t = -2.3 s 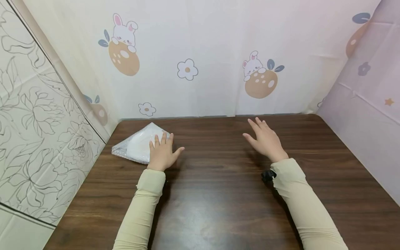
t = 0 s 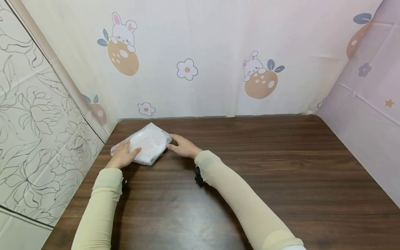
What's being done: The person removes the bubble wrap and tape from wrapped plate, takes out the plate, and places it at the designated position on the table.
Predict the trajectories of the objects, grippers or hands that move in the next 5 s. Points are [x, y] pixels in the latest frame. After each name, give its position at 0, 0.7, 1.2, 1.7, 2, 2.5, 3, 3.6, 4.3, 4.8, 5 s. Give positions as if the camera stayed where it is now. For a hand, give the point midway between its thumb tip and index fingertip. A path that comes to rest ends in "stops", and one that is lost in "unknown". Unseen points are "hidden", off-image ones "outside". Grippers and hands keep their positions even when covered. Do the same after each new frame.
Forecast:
clear bubble wrap sheet: [145, 144] [145, 144] [150, 144] [156, 145] [160, 146] [167, 146] [175, 146] [182, 147] [192, 148] [200, 148] [204, 149]
round white patterned plate: [147, 145] [148, 145] [152, 146] [158, 147] [163, 147] [170, 147] [177, 148] [184, 148] [194, 149] [203, 149] [206, 150]
left hand: [139, 144] [140, 146] [144, 146] [151, 147] [155, 147] [162, 147] [170, 147] [178, 147] [188, 147] [196, 148] [200, 148]

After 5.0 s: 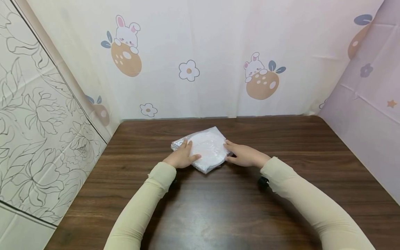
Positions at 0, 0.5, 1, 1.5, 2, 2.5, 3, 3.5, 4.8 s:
clear bubble wrap sheet: [206, 149] [212, 149] stops
round white patterned plate: [208, 150] [214, 151] stops
right hand: [231, 151] [238, 154] [241, 153] [239, 150] [233, 164] [233, 169] stops

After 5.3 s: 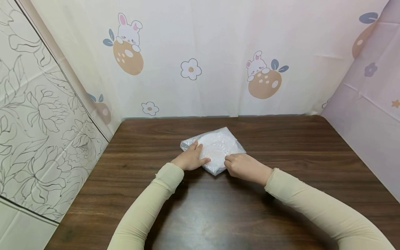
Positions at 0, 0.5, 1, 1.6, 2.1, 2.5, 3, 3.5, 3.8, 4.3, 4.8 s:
right hand: [237, 167] [236, 168] [236, 168] [238, 167] [237, 166] [236, 164] [236, 163] [236, 160] stops

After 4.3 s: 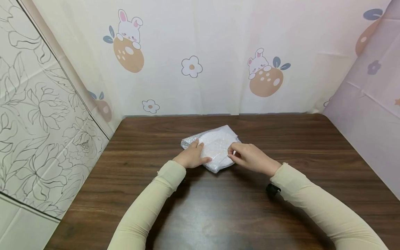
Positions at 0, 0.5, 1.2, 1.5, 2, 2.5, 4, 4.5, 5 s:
right hand: [236, 157] [234, 159] [236, 147] [236, 145] [237, 136] [237, 130] [233, 154] [234, 155] unknown

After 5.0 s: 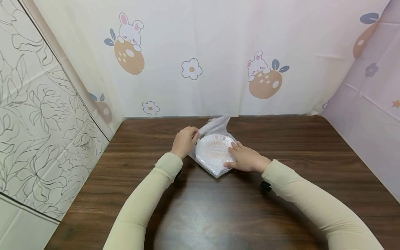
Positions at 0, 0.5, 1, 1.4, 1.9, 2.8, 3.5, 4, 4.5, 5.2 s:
left hand: [205, 133] [197, 127] [194, 120] [206, 124] [208, 133] [204, 134] [207, 150] stops

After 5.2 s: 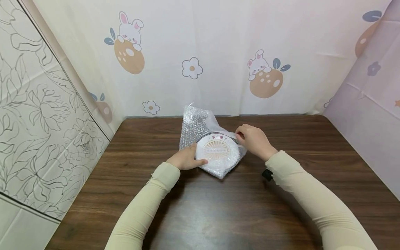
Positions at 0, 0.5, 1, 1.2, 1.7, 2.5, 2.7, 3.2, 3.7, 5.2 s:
right hand: [243, 135] [250, 129] [259, 131] [261, 134] [266, 139] [264, 130] [259, 125] [245, 130] [243, 134] [244, 135]

